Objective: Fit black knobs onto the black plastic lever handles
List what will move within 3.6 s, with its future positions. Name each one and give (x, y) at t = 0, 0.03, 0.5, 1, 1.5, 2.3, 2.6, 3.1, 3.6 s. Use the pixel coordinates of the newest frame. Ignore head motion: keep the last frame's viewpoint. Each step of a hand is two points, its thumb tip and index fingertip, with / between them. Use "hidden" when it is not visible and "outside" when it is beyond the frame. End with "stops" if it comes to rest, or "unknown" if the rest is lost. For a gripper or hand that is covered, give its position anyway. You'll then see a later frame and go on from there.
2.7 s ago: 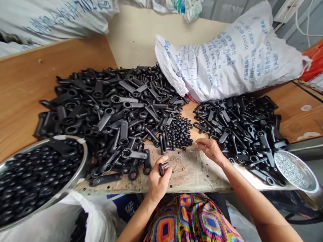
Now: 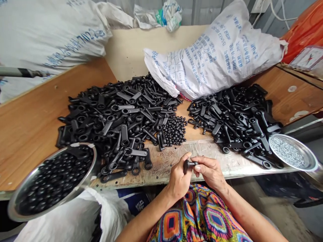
black plastic lever handle: (187, 165) (187, 166) (190, 171) (195, 179) (196, 182) (187, 168) (189, 166) (186, 161) (191, 165)
small black knob: (196, 163) (196, 164) (198, 170) (202, 180) (204, 183) (210, 171) (210, 170) (201, 164) (205, 160)
left hand: (191, 166)/(191, 154) (190, 166)/(191, 153) (190, 172)/(193, 155) (194, 176)/(198, 161) (194, 179)/(201, 165) (201, 170)/(197, 159) (204, 169)/(199, 155) (200, 167)/(199, 154) (195, 165)/(195, 150)
right hand: (195, 168)/(192, 161) (195, 168)/(192, 161) (200, 171)/(194, 169) (204, 175)/(199, 178) (204, 178)/(205, 186) (213, 176)/(210, 167) (213, 175)/(212, 165) (202, 168)/(199, 161) (208, 159)/(202, 158)

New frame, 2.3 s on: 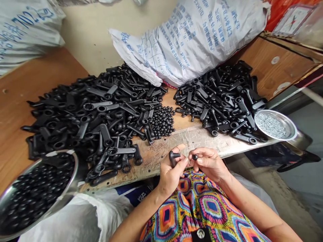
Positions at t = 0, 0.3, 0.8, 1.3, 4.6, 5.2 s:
black plastic lever handle: (173, 158) (175, 156) (172, 151) (178, 154) hidden hidden
small black knob: (195, 157) (194, 156) (186, 152) (190, 147) hidden hidden
left hand: (186, 158)/(184, 147) (189, 157)/(185, 143) (186, 155)/(185, 142) (182, 153)/(181, 139) (154, 162)/(149, 152) (97, 203)/(91, 196)
right hand: (198, 162)/(195, 153) (197, 161)/(196, 151) (188, 156)/(184, 149) (192, 146)/(187, 146) (266, 96)/(260, 94) (144, 165)/(142, 166)

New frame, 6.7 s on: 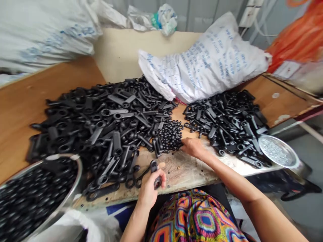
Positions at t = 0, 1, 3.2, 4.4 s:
black plastic lever handle: (155, 173) (183, 161) (187, 165) hidden
black plastic lever handle: (143, 175) (143, 175) (143, 175) (154, 172)
left hand: (161, 169)/(165, 165) (191, 164)/(190, 160) unknown
right hand: (183, 146)/(184, 145) (206, 162)/(201, 159) (189, 167)/(183, 157) (184, 145)/(183, 146)

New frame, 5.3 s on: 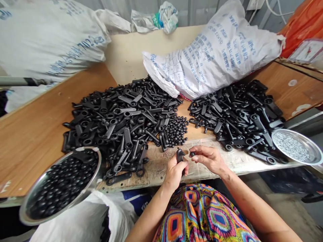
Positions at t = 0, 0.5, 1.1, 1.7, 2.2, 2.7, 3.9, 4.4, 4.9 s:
black plastic lever handle: (180, 158) (185, 156) (183, 156) (193, 156) (193, 161) (270, 92) hidden hidden hidden
black plastic lever handle: hidden hidden hidden hidden hidden hidden (149, 144) (185, 162) (192, 158)
small black knob: hidden hidden hidden hidden hidden hidden (192, 144) (207, 157) (212, 161)
left hand: (187, 161)/(186, 165) (190, 160)/(191, 158) (187, 159)/(186, 150) (191, 161)/(193, 156) (193, 162)/(194, 161) (156, 156)/(154, 150) (154, 154)/(157, 143) (176, 162)/(180, 161) (190, 162)/(190, 161)
right hand: (194, 159)/(190, 154) (191, 160)/(189, 155) (190, 159)/(190, 157) (203, 142)/(199, 132) (191, 163)/(185, 155) (256, 104)/(269, 89) (193, 144)/(192, 147) (211, 158)/(205, 154) (214, 166)/(210, 159)

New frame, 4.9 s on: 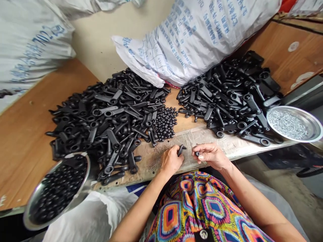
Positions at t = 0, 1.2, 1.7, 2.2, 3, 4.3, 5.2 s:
black plastic lever handle: (181, 151) (174, 154) (178, 156) (194, 155) (205, 94) hidden hidden
small black knob: (197, 154) (182, 154) (183, 157) hidden hidden hidden hidden
black plastic lever handle: (132, 161) (132, 161) (132, 161) (132, 161) hidden (144, 164) (167, 147)
left hand: (180, 155)/(180, 154) (176, 156)/(176, 145) (176, 159)/(177, 147) (189, 157)/(192, 150) (143, 156)/(135, 150) (141, 168)/(150, 157) (173, 151)/(175, 145)
right hand: (199, 159)/(195, 151) (182, 158)/(180, 157) (184, 160)/(180, 156) (189, 148)/(181, 129) (218, 98)/(217, 93) (175, 125)/(177, 125) (179, 147)/(174, 145)

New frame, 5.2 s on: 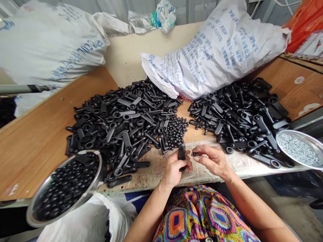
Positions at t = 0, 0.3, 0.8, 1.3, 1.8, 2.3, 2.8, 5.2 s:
black plastic lever handle: (182, 155) (182, 155) (181, 157) (180, 158) (183, 156) (187, 161) (191, 165) hidden
small black knob: (195, 154) (195, 154) (190, 158) (186, 159) (187, 157) hidden hidden hidden
left hand: (188, 160)/(189, 154) (190, 159)/(191, 159) (182, 159)/(185, 150) (179, 161)/(179, 150) (179, 161)/(180, 150) (200, 170)/(201, 170) (189, 164)/(188, 153) unknown
right hand: (195, 157)/(191, 155) (196, 158)/(190, 154) (193, 157)/(190, 157) (190, 158)/(188, 159) (188, 156)/(187, 159) (191, 157)/(187, 142) (200, 165)/(193, 163) unknown

